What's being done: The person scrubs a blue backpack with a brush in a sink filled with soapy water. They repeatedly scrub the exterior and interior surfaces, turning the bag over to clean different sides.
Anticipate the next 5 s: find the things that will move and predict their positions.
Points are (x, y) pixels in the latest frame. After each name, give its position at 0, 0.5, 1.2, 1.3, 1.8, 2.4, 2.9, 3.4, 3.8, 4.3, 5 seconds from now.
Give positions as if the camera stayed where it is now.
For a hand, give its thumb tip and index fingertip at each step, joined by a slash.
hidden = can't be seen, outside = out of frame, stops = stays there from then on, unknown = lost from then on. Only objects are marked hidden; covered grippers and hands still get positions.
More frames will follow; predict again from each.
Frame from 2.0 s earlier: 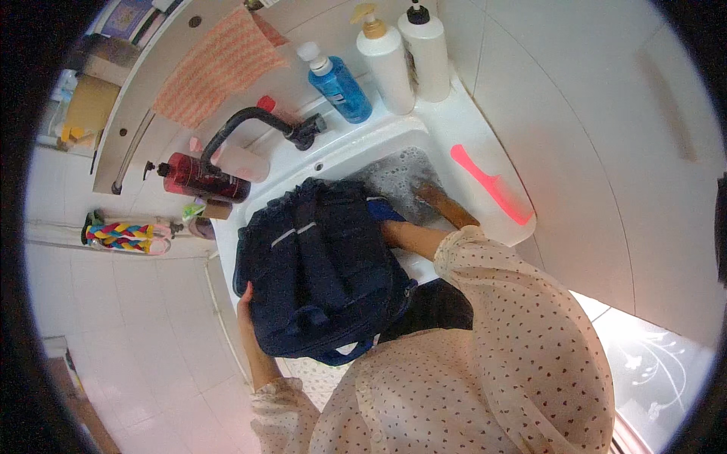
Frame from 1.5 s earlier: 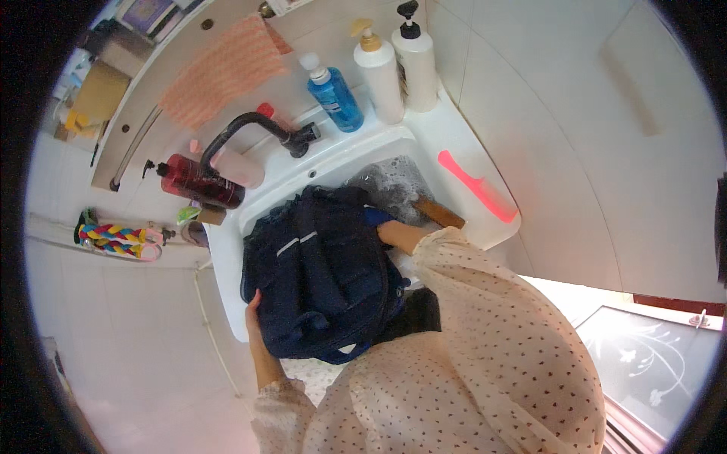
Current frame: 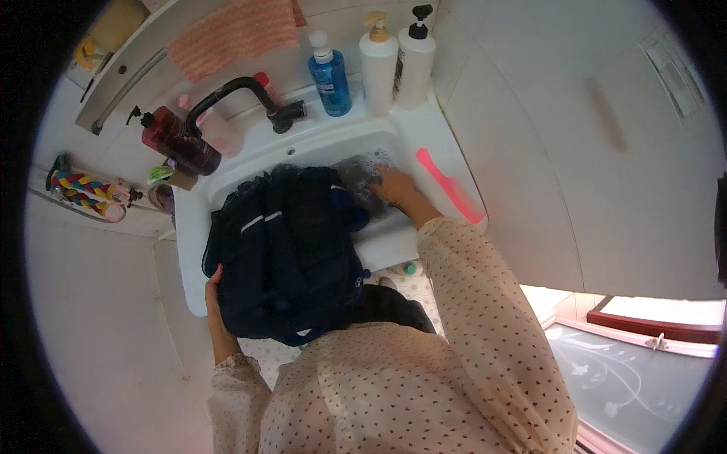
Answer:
navy blue backpack: (286, 252) (289, 251) (286, 243) (282, 241) (287, 252) (285, 242) (280, 249) (278, 240) (303, 239) (310, 234) (311, 224)
wooden scrub brush: (384, 188) (384, 188) (399, 195) (397, 204) hidden hidden (349, 236) (365, 231) (379, 227) (392, 208) (340, 217)
left hand: (220, 262)/(237, 267) (222, 258)/(239, 261) (204, 251)/(219, 241) (205, 251)/(220, 242) (218, 271)/(232, 268) (222, 263)/(232, 262) (225, 272)/(240, 273) (222, 258)/(230, 262) (308, 270)/(302, 232) (273, 217)/(256, 213) (316, 227)/(303, 228)
right hand: (374, 179)/(378, 170) (392, 129)/(398, 133) (404, 207)/(402, 200) (403, 218)/(395, 210) (353, 231)/(350, 228) (338, 201)/(337, 202) (337, 244)/(329, 234) (342, 226)/(342, 228) (369, 232)/(370, 227) (382, 223)/(382, 213) (331, 202)/(331, 196)

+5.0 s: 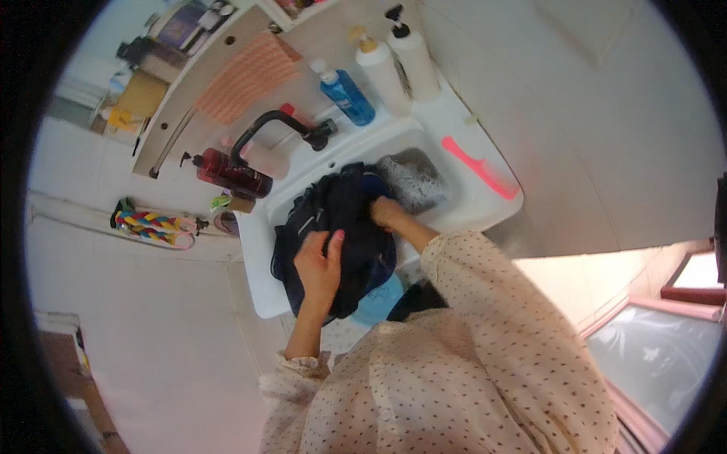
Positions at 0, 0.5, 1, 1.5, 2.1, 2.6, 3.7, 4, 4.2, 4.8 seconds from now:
navy blue backpack: (336, 233) (304, 250) (316, 261) (312, 252) (313, 252) (317, 248) (339, 227) (326, 231) (321, 238) (324, 239)
wooden scrub brush: (359, 220) (338, 228) (393, 227) (389, 220) (337, 241) (341, 256) (424, 206) (368, 207) (365, 232) (363, 216)
left hand: (339, 234)/(331, 237) (308, 230)/(306, 239) (341, 256)/(332, 263) (279, 237)/(275, 247) (312, 235)/(310, 248) (306, 249)/(309, 258) (314, 236)/(318, 242) (301, 253)/(309, 263) (283, 260)/(295, 277) (269, 263)/(286, 271)
right hand: (366, 212)/(367, 206) (345, 243)/(342, 232) (403, 231)/(398, 223) (387, 223)/(389, 216) (347, 265)/(343, 250) (346, 268)/(341, 264) (411, 187)/(418, 174) (356, 205)/(362, 189) (353, 221)/(355, 203) (351, 215)/(350, 198)

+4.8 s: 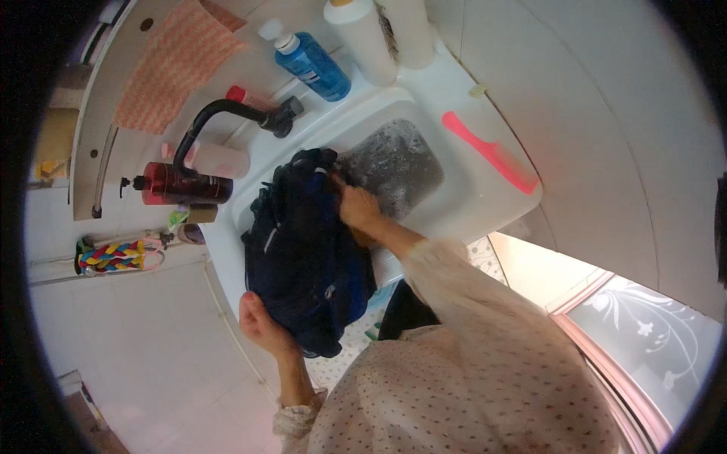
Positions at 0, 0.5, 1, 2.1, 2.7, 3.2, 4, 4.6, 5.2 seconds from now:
navy blue backpack: (307, 252) (301, 260) (301, 263) (292, 273) (310, 268) (301, 283) (300, 279) (298, 282) (274, 283)
wooden scrub brush: (350, 207) (334, 220) (414, 218) (339, 193) (345, 235) (393, 153) (321, 277) (324, 233) (432, 168)
left hand: (245, 294)/(267, 298) (241, 295)/(261, 305) (339, 272)/(334, 279) (357, 320)/(364, 299) (311, 341)/(318, 334) (292, 337)/(278, 327) (300, 324)/(278, 317) (298, 328)/(278, 319) (248, 315)/(252, 286)
right hand: (336, 207)/(333, 185) (317, 206)/(321, 194) (389, 219)/(385, 195) (339, 204)/(331, 191) (350, 246)/(334, 234) (379, 158)/(371, 147) (335, 275)/(314, 264) (334, 239)/(320, 228) (397, 157)/(391, 146)

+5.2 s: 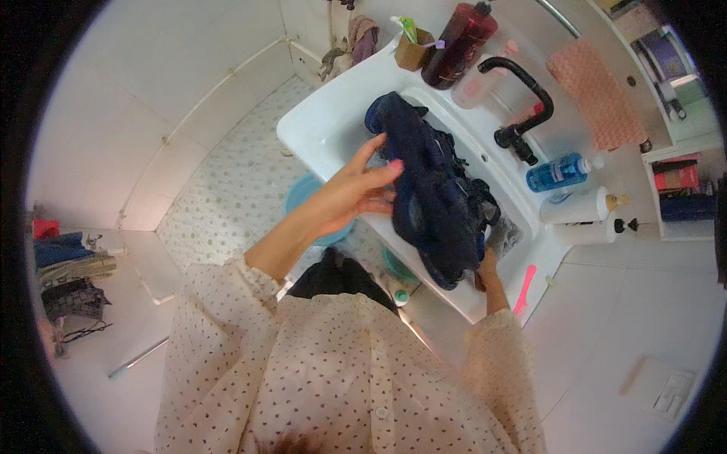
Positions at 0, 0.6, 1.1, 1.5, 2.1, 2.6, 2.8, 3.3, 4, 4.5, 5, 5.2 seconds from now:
navy blue backpack: (434, 191) (484, 161) (478, 156) (464, 153) (479, 165) (479, 176) (460, 181) (433, 174) (425, 184) (423, 187) (418, 189) (430, 199)
wooden scrub brush: (483, 267) (582, 230) (516, 150) (555, 179) (505, 260) (533, 268) (546, 214) (489, 131) (468, 121) (473, 133) (499, 253) (489, 278)
left hand: (402, 168)/(387, 145) (499, 111)/(496, 67) (471, 94)/(460, 80) (448, 101)/(446, 98) (468, 143)/(490, 112) (485, 144)/(490, 116) (476, 152)/(471, 132) (459, 118)/(485, 115) (421, 106)/(477, 120) (422, 112)/(468, 133) (422, 119)/(435, 124) (434, 151)/(435, 149)
right hand: (486, 238)/(489, 229) (579, 220)/(591, 196) (522, 178)/(515, 148) (540, 189)/(542, 160) (504, 243)/(515, 235) (521, 262)/(542, 244) (529, 240)/(563, 207) (487, 165)/(491, 120) (475, 162)/(480, 128) (469, 172)/(477, 134) (494, 252)/(506, 238) (482, 254)/(489, 246)

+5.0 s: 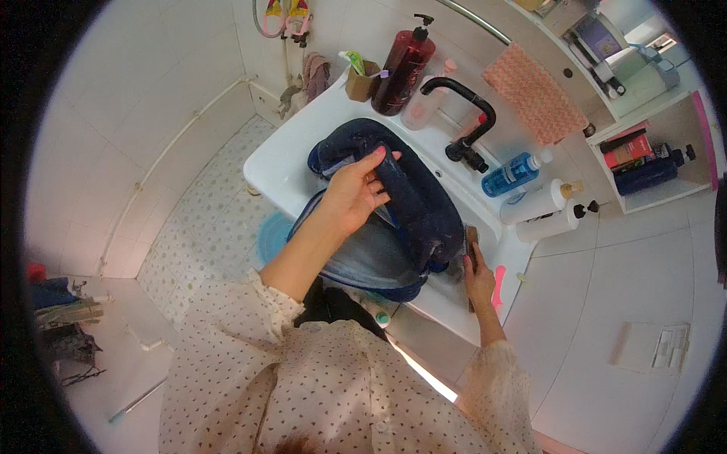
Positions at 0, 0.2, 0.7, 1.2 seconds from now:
navy blue backpack: (381, 210) (393, 218) (375, 218) (366, 208)
wooden scrub brush: (471, 261) (467, 288) (426, 201) (428, 195)
left hand: (377, 146)/(390, 149) (391, 173)/(392, 172) (384, 176)/(382, 167) (341, 137)/(373, 136)
right hand: (466, 261)/(476, 247) (456, 266)/(463, 257) (436, 236)/(434, 197) (422, 214)/(411, 179)

